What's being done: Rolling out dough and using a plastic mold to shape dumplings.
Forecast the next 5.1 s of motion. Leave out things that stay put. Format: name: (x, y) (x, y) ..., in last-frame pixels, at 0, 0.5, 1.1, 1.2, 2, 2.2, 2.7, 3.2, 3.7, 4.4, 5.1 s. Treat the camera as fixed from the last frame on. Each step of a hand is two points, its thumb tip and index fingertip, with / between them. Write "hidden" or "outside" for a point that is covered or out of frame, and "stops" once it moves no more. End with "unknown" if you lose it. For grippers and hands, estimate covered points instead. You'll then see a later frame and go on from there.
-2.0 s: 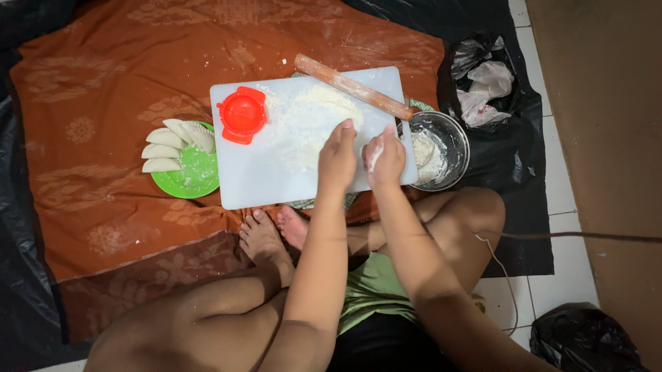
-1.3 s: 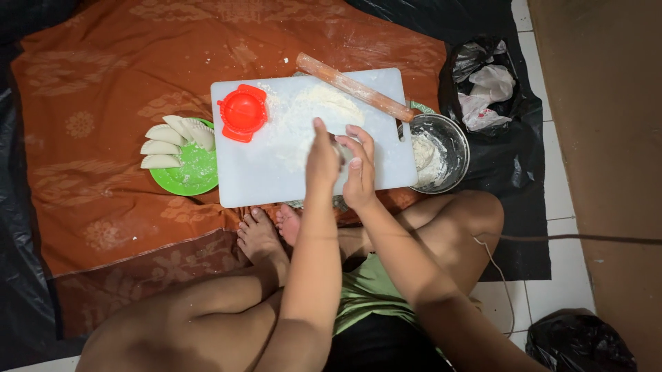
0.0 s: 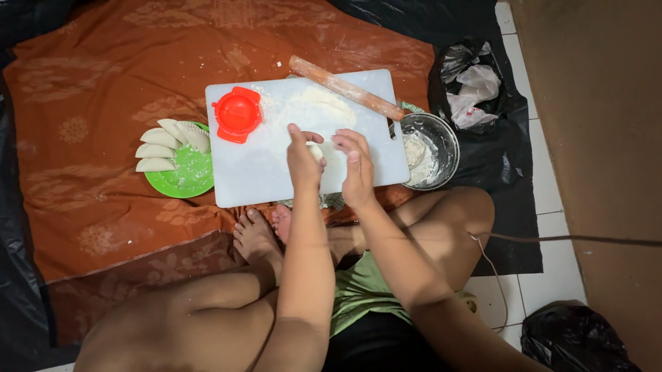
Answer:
piece of white dough: (313, 152) (361, 162) (313, 157) (311, 154) (332, 140) (309, 155) (342, 151) (355, 151) (316, 152) (360, 158) (339, 160)
left hand: (289, 127)/(321, 142) (333, 121)/(329, 128) (299, 125)/(316, 148) (290, 125)/(317, 147) (338, 134)/(326, 123) (301, 133)/(309, 145) (324, 126)/(324, 129) (344, 128)/(340, 122) (322, 126)/(322, 144) (345, 127)/(337, 123) (328, 129)/(332, 148)
right hand: (358, 149)/(331, 139) (362, 132)/(361, 156) (370, 148)/(338, 141) (359, 158)/(333, 139) (363, 145)/(348, 124) (369, 151)/(338, 141) (351, 145)/(336, 152) (384, 124)/(361, 137) (374, 147)/(343, 142) (375, 129)/(360, 151) (359, 164)/(333, 152)

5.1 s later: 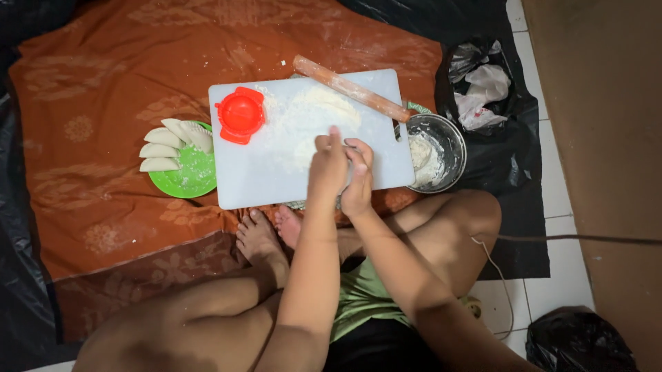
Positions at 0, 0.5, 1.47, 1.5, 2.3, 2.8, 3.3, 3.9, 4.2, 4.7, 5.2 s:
piece of white dough: (344, 160) (364, 160) (359, 156) (367, 153) (291, 156) (325, 161) (363, 156) (298, 159) (333, 175) (376, 156) (300, 162)
left hand: (333, 129)/(337, 147) (349, 134)/(347, 127) (330, 123)/(330, 135) (334, 124)/(334, 135) (257, 140)/(279, 138) (303, 129)/(311, 141) (319, 129)/(325, 127) (269, 130)/(296, 142) (306, 134)/(325, 139) (295, 129)/(300, 118) (282, 130)/(298, 145)
right hand: (364, 164)/(339, 152) (392, 133)/(367, 150) (354, 139)/(350, 158) (356, 135)/(356, 159) (384, 153)/(355, 133) (337, 157)/(315, 150) (349, 142)/(356, 151) (353, 168)/(331, 162) (342, 181)/(326, 160) (383, 129)/(377, 147) (368, 154)/(343, 146)

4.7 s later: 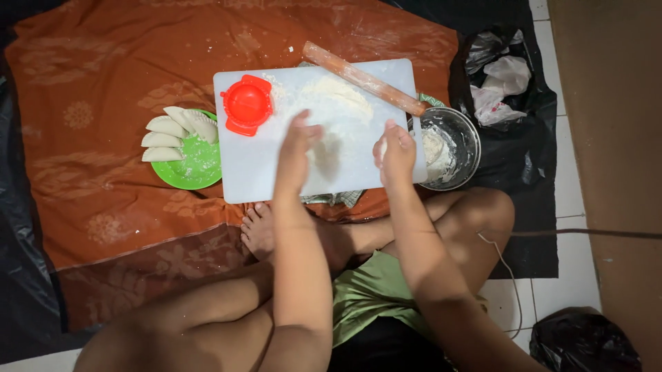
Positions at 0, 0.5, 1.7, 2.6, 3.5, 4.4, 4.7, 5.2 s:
piece of white dough: (385, 150) (306, 155) (318, 152) (334, 156) (325, 156) (349, 142) (326, 150) (371, 154)
left hand: (301, 121)/(306, 109) (288, 122)/(304, 137) (308, 125)/(320, 147) (333, 140)/(341, 112) (315, 125)/(331, 142) (348, 129)/(344, 118) (298, 128)/(330, 136) (354, 121)/(360, 119)
right hand: (393, 122)/(386, 141) (378, 148)/(351, 139) (404, 141)/(368, 130) (399, 162)/(361, 151) (386, 178)/(359, 157) (392, 136)/(368, 124) (404, 146)/(376, 130) (379, 134)/(365, 144)

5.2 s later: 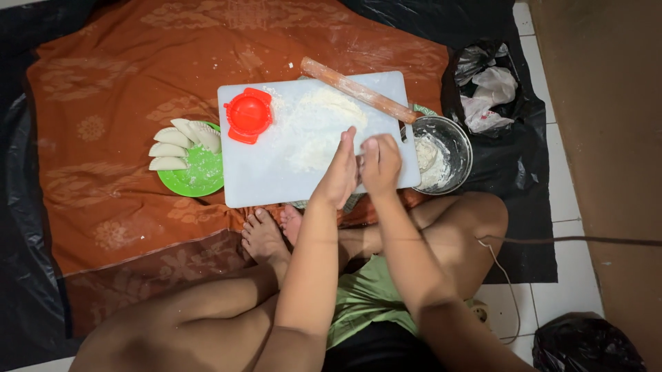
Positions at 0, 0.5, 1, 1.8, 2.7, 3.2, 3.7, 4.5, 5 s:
piece of white dough: (366, 160) (361, 145) (334, 152) (325, 154) stops
wooden rolling pin: (359, 91) (359, 91) (359, 91) (359, 91) (359, 91) (359, 91) (359, 91) (357, 94) (336, 152)
left hand: (347, 127)/(355, 126) (348, 140)/(356, 124) (321, 127)/(337, 137) (201, 139)/(242, 128) (222, 138)/(243, 136) (230, 138)/(248, 136) (263, 141)/(258, 141) (253, 102)/(232, 99) (309, 127)/(292, 108)
right hand: (373, 140)/(360, 150) (390, 131)/(366, 128) (378, 178)/(348, 141) (312, 151)/(317, 120) (324, 172)/(319, 160) (319, 168)/(312, 151) (308, 160)/(306, 152) (387, 118)/(382, 100) (362, 161)/(361, 146)

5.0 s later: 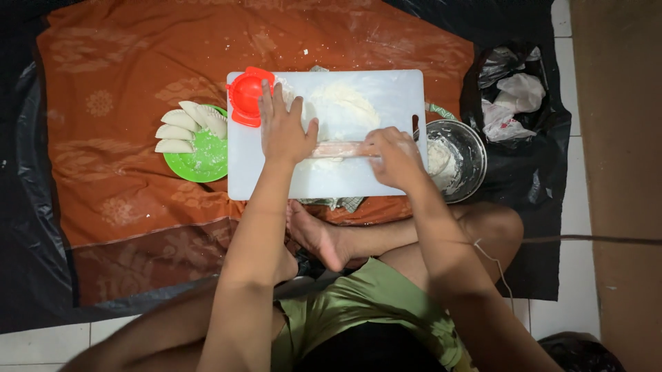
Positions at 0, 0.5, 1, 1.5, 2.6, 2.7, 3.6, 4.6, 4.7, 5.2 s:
piece of white dough: (329, 155) (329, 155) (329, 155) (329, 155) (329, 155) (329, 155) (350, 152) stops
wooden rolling pin: (339, 150) (338, 153) (343, 156) (343, 167) (338, 139) (339, 152) (384, 134) (351, 162) (355, 171) (353, 157)
left hand: (314, 121)/(298, 100) (316, 126)/(292, 106) (326, 143)/(298, 118) (325, 151)/(300, 126) (321, 123)/(298, 98) (319, 147)/(298, 121) (348, 154)/(344, 153) (342, 135)/(323, 116) (350, 162)/(324, 136) (338, 133)/(313, 111)
right hand: (367, 159)/(367, 144) (363, 143)/(361, 128) (369, 144)/(371, 124) (365, 157)/(373, 133) (355, 127)/(372, 93) (357, 152)/(373, 117) (404, 164)/(423, 142) (371, 142)/(381, 119) (377, 160)/(385, 136) (372, 141)/(380, 122)

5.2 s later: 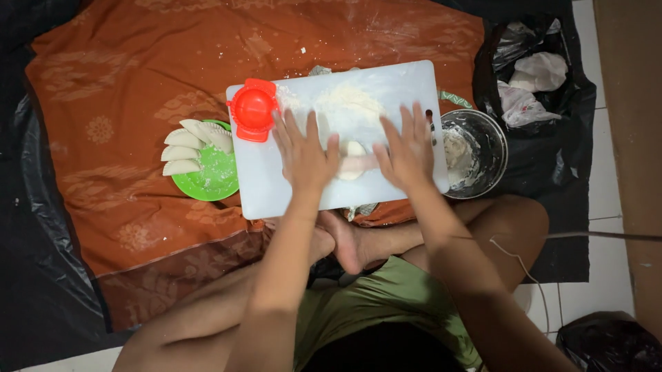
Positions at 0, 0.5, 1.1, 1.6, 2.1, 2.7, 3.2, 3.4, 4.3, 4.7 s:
wooden rolling pin: (354, 163) (352, 150) (353, 147) (356, 143) (354, 174) (403, 143) (351, 181) (350, 157) (346, 172) (348, 165)
left hand: (338, 136)/(311, 113) (333, 112)/(311, 88) (339, 107)/(320, 84) (340, 97)/(327, 71) (350, 188)/(347, 172) (340, 155)/(346, 165) (349, 169)/(335, 139) (333, 123)/(314, 98) (340, 168)/(317, 136) (331, 151)/(305, 121)
right hand: (374, 142)/(382, 120) (375, 119)/(382, 94) (378, 118)/(385, 96) (377, 109)/(389, 85) (383, 182)/(376, 164) (420, 184)/(435, 166) (377, 186)/(373, 167) (374, 120)/(377, 96) (374, 161)/(379, 133) (366, 146)/(373, 117)

